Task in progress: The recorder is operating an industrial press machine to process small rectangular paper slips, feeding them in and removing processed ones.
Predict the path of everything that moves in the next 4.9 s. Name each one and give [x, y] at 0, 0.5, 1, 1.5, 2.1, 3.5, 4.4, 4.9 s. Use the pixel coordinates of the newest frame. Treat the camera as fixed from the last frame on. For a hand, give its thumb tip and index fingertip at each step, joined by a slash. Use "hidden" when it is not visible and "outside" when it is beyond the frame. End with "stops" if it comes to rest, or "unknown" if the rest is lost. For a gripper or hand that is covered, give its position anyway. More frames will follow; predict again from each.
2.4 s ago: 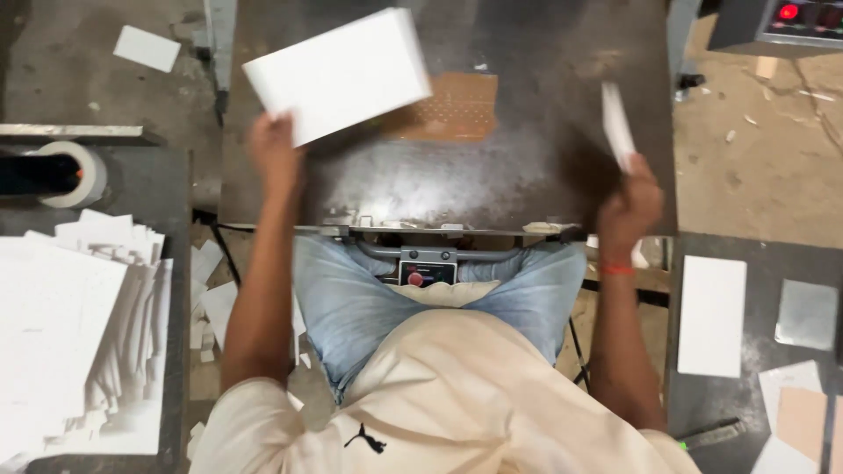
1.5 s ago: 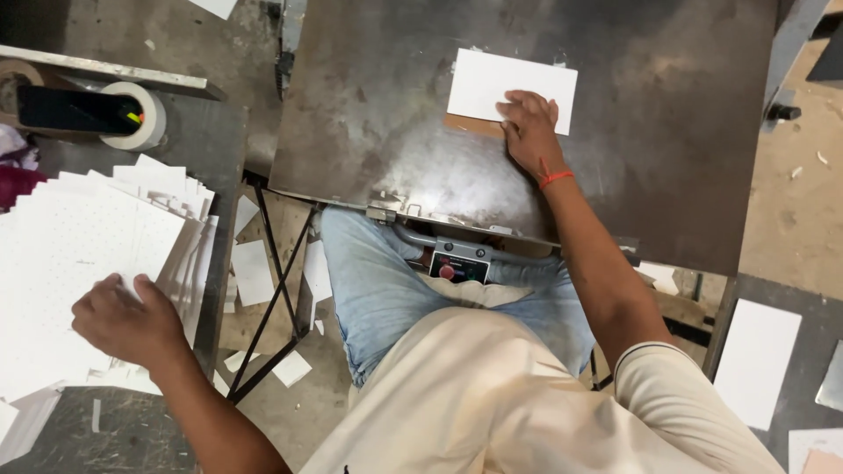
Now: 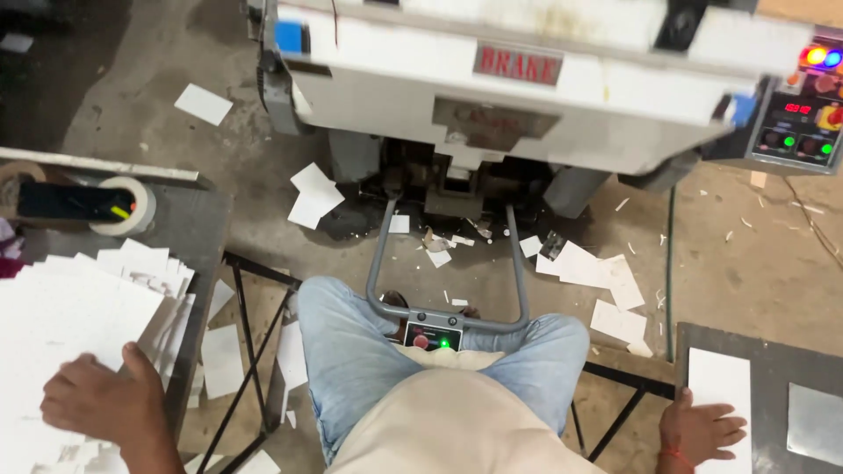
white paper slip: hidden hidden hidden [486, 108] [436, 149] [99, 315] [91, 357] [91, 357]
white paper slip: [719, 411] [730, 424] [732, 420] [728, 413] [710, 289] [461, 157] [476, 61] hidden
left hand: [131, 370]/[105, 380] [187, 314]/[181, 315] [446, 296]/[446, 293] [418, 65]/[428, 82] [390, 167]/[392, 167] [101, 363]/[91, 359] [154, 311]/[143, 312] [401, 297]/[400, 291]
right hand: [688, 391]/[736, 411] [708, 419]/[716, 431] [698, 414]/[713, 413] [694, 405]/[720, 407] [708, 321]/[705, 315] [457, 181]/[470, 164] [743, 317]/[745, 323] [688, 401]/[723, 419]

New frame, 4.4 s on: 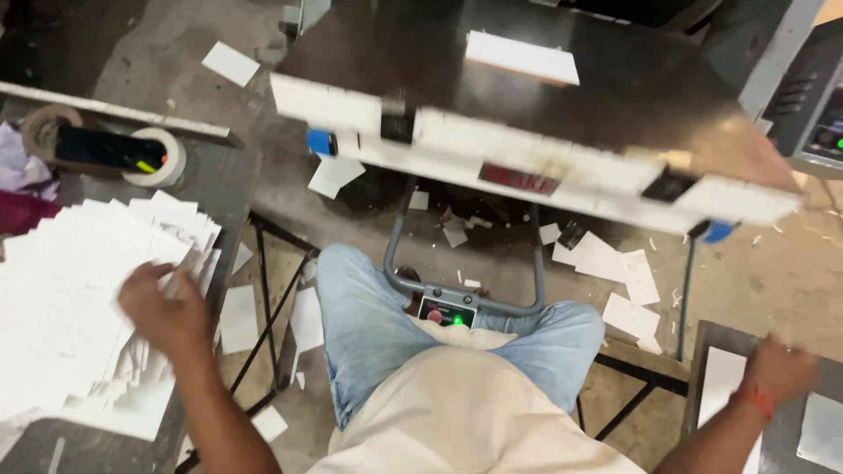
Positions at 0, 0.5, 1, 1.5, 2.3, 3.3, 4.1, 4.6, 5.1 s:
white paper slip: [522, 57] hidden hidden hidden [478, 147] [125, 263] stops
white paper slip: [728, 402] [728, 402] [747, 461] [742, 446] [742, 300] [496, 158] [498, 159] [533, 71] [533, 71]
left hand: [183, 274]/[173, 275] [420, 287]/[420, 281] [399, 270]/[403, 272] [453, 174]/[451, 178] [433, 158]/[436, 156] [146, 293]/[121, 285] [164, 288]/[127, 288] [170, 288]/[126, 289] [308, 240]/[302, 235]
right hand: [768, 343]/[769, 349] [699, 423]/[734, 445] [708, 461]/[715, 469] [705, 436]/[728, 442] [725, 339]/[723, 326] [493, 184]/[485, 173] [475, 173]/[499, 163] [712, 248]/[720, 240] [698, 424]/[752, 454]

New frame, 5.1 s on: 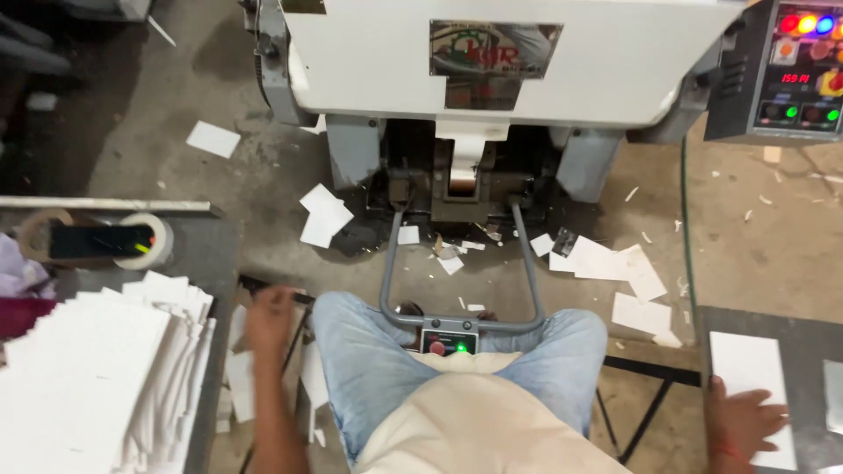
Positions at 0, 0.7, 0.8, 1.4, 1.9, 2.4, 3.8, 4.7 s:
white paper slip: [465, 82] [465, 82] [465, 82] [465, 82] [438, 162] [82, 352] [103, 367] [103, 367]
white paper slip: [752, 395] [752, 390] [751, 383] [742, 371] [717, 264] [465, 173] [453, 168] hidden
left hand: [291, 294]/[285, 291] [352, 299]/[348, 299] [356, 293]/[353, 293] [399, 127]/[403, 132] [398, 164]/[392, 170] [59, 424]/outside [149, 364]/[112, 373] [216, 332]/[187, 329]
right hand: [713, 378]/[772, 394] [721, 395]/[730, 402] [719, 391]/[732, 390] [717, 377]/[737, 375] [722, 294]/[715, 292] [481, 206]/[461, 191] [444, 182]/[460, 173] [684, 371]/[752, 371]

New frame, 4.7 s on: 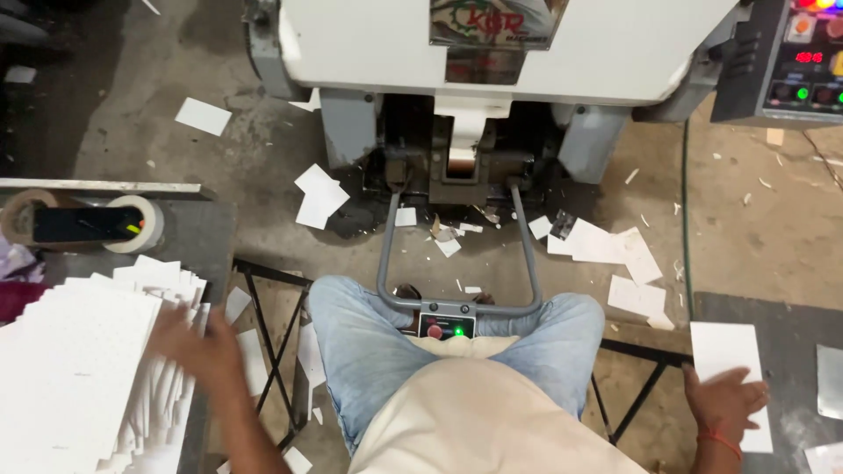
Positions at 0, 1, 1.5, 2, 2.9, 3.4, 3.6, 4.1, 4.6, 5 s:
white paper slip: hidden hidden [459, 141] [260, 161] [89, 346] stops
white paper slip: [730, 384] [730, 375] [761, 336] [500, 177] [452, 148] [456, 153] [461, 147] [466, 62] stops
white paper slip: hidden hidden [712, 364] [712, 364] [712, 364] [712, 364] [712, 364] [712, 364] [727, 361] [721, 381]
left hand: [215, 312]/[186, 308] [424, 207]/[424, 204] [417, 124]/[414, 132] [224, 221]/[201, 215] [93, 425]/[97, 415] [107, 391]/[94, 395] [176, 322]/[170, 325] [346, 273]/[346, 274] stops
right hand: [684, 367]/[752, 370] [705, 367]/[727, 377] [781, 392]/[771, 380] [513, 206]/[499, 191] [456, 168]/[450, 162] [444, 169]/[449, 165] [449, 178]/[451, 169] [727, 335]/[755, 355] [698, 366]/[728, 383] [704, 382]/[716, 392]

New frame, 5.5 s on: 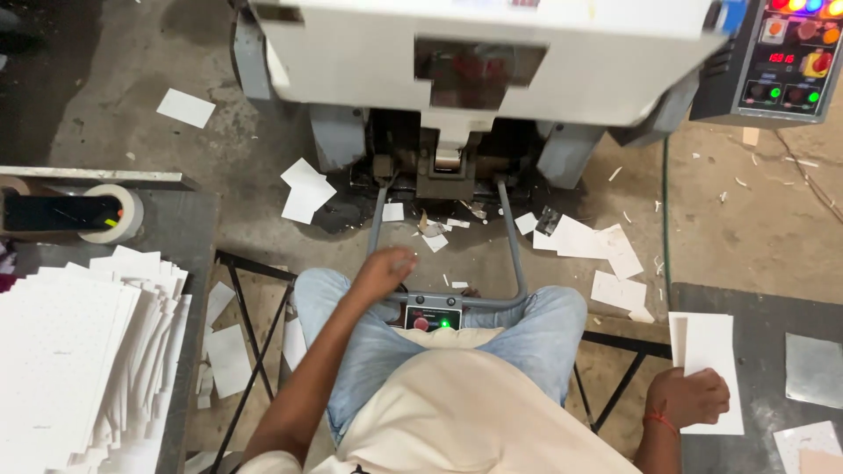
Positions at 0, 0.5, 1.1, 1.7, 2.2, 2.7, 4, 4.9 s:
white paper slip: [466, 66] [466, 66] [264, 178] [71, 337] stops
white paper slip: [709, 373] [775, 342] [502, 178] [445, 141] [446, 140] [437, 142] hidden [459, 36]
left hand: [413, 265]/[414, 257] [406, 100]/[405, 105] [227, 233]/[209, 230] [75, 384]/[59, 376] [111, 362]/[96, 366] [138, 356]/[85, 359] [335, 268]/[335, 267] [390, 253]/[393, 246]
right hand: [682, 376]/[700, 380] [780, 393]/[771, 385] [511, 203]/[497, 193] [448, 167]/[436, 159] [442, 165]/[445, 155] [464, 182]/[466, 180] [699, 361]/[706, 374] [686, 371]/[698, 371]

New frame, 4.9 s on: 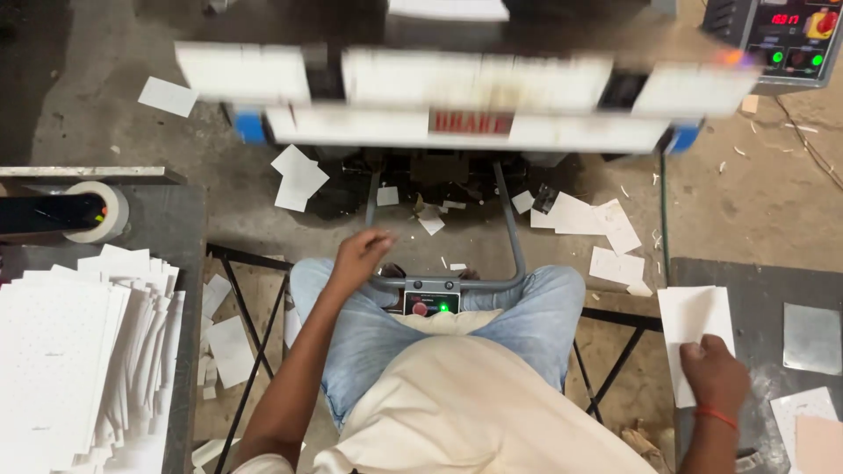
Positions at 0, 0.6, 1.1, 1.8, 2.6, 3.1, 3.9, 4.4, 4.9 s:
white paper slip: [448, 8] [438, 117] [99, 276] [58, 331] stops
white paper slip: [699, 345] [751, 268] [455, 138] [434, 122] stops
white paper slip: hidden [683, 323] [683, 323] [683, 323] [683, 323] [704, 352] [702, 332] [696, 328] [696, 326]
left hand: [388, 243]/[390, 236] [399, 116]/[402, 122] [80, 348]/[18, 353] [115, 339]/[88, 334] [129, 331]/[103, 343] [126, 350]/[102, 353] [388, 252]/[389, 248] [376, 229]/[379, 231] [371, 59]/[376, 66]
right hand: [689, 345]/[701, 344] [747, 303]/[740, 282] [466, 170]/[446, 155] [438, 141]/[430, 135] [464, 189]/[466, 176] [687, 338]/[695, 346] [686, 329]/[696, 331] [669, 326]/[704, 342] [663, 324]/[696, 338]

